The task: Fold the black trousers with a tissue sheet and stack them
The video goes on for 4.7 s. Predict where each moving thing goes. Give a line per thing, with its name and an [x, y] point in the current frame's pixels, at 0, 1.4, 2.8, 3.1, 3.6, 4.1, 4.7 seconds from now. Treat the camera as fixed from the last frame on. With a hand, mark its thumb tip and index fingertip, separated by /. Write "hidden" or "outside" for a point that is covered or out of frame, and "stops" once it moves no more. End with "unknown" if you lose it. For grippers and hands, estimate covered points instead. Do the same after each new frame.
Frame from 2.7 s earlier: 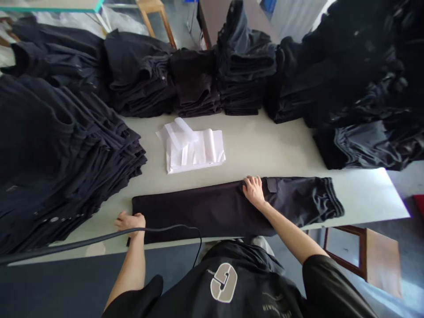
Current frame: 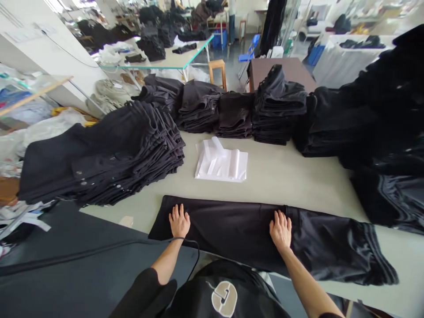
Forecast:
black cargo trousers: [268, 237] [276, 232] stops
white tissue sheet: [213, 155] [224, 186] [228, 234] [235, 232] [237, 221] stops
left hand: [186, 212]/[182, 204] [212, 176]/[215, 178] [206, 206]/[207, 206] [210, 207]/[212, 206] [213, 199]/[215, 198] [216, 204]/[216, 197] [223, 216]/[226, 205]
right hand: [271, 222]/[274, 210] [223, 191]/[224, 176] [261, 220]/[261, 227] [264, 215]/[263, 221] [262, 207]/[263, 211] [258, 211]/[261, 205] [248, 220]/[249, 209]

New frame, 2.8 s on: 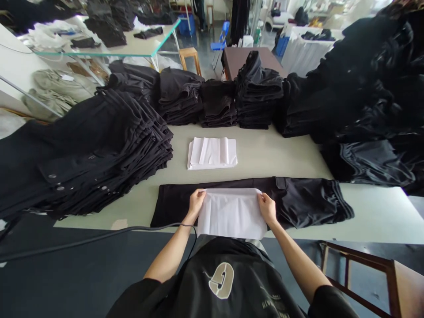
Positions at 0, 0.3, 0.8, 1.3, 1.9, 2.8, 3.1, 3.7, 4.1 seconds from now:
black cargo trousers: [272, 200] [272, 200] [272, 200] [272, 200] [272, 200] [270, 196] [320, 172] [299, 200] [292, 200]
white tissue sheet: [231, 213] [236, 211] [236, 202] [238, 201] [235, 202] [235, 202] [235, 202] [235, 202] hidden
left hand: [206, 192]/[206, 193] [209, 194]/[210, 193] [211, 187]/[211, 186] [215, 190]/[213, 184] [222, 200]/[223, 191] [165, 203]/[165, 202] [200, 190]/[201, 182] [224, 206]/[229, 201] [228, 206]/[231, 198]
right hand: [259, 193]/[259, 201] [259, 191]/[258, 197] [256, 185]/[257, 189] [254, 189]/[255, 183] [245, 199]/[244, 190] [255, 200]/[253, 192] [260, 199]/[252, 200] [259, 207]/[257, 208] [266, 209]/[266, 206]

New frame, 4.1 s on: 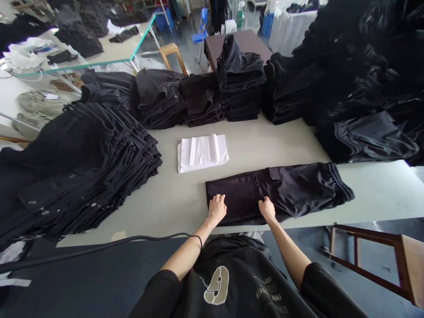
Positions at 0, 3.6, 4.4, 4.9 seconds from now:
black cargo trousers: [277, 193] [313, 198] [243, 203] [240, 200]
left hand: [222, 203]/[225, 195] [213, 209]/[213, 212] unknown
right hand: [262, 201]/[262, 198] [343, 183]/[342, 188] [251, 212]/[247, 201] [274, 215]/[267, 204]

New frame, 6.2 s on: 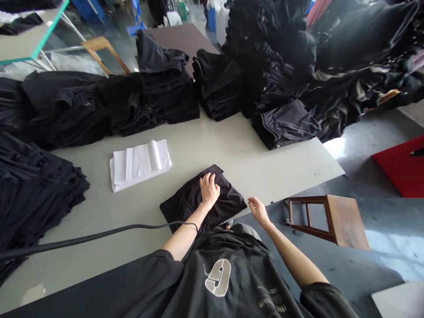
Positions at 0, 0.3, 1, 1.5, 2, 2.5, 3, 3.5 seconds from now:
left hand: [214, 185]/[213, 176] [218, 179]/[215, 170] [215, 179]/[213, 170] [216, 180]/[214, 170] [215, 179]/[213, 169] [232, 186]/[235, 178] [230, 187]/[232, 177] [230, 190]/[233, 180]
right hand: [249, 203]/[245, 201] [241, 203]/[240, 199] [246, 198]/[242, 197] [242, 193]/[240, 194] [249, 199]/[244, 198] [246, 194]/[244, 194] [251, 201]/[247, 199] [252, 201]/[247, 198]

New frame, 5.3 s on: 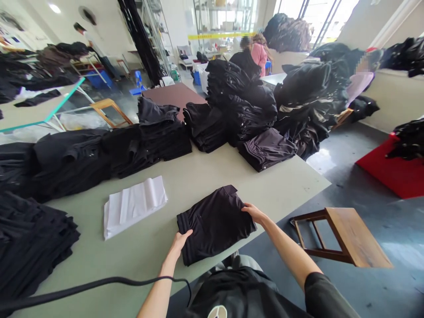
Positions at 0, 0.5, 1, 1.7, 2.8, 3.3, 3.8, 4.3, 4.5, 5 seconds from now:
black cargo trousers: [215, 223] [218, 229] [208, 225] [236, 213] [266, 151] [265, 152] [265, 147] stops
right hand: [241, 210]/[238, 209] [245, 211]/[242, 212] [252, 217]/[253, 222] [270, 194]/[267, 194] unknown

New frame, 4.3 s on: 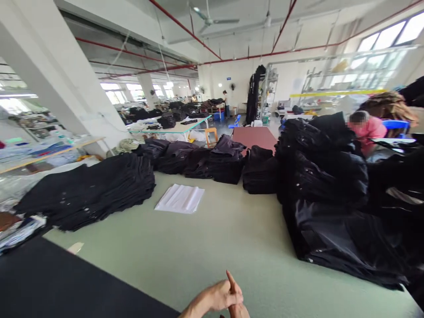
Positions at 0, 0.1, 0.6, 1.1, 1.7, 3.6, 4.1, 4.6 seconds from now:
black trousers with buttons: [89, 185] [89, 185] [89, 185] [89, 185] [89, 185] [78, 183] [66, 186] [58, 183]
left hand: [243, 302]/[243, 305] [227, 300]/[229, 303] [150, 296]/[157, 298] [144, 262]/[157, 262] [171, 230]/[175, 219] [111, 167]/[112, 160] [88, 174]/[94, 170] [73, 190]/[73, 178]
right hand: [221, 317]/[216, 277] outside/[206, 279] outside/[126, 297] [136, 263]/[121, 285] [184, 267]/[185, 273] unknown

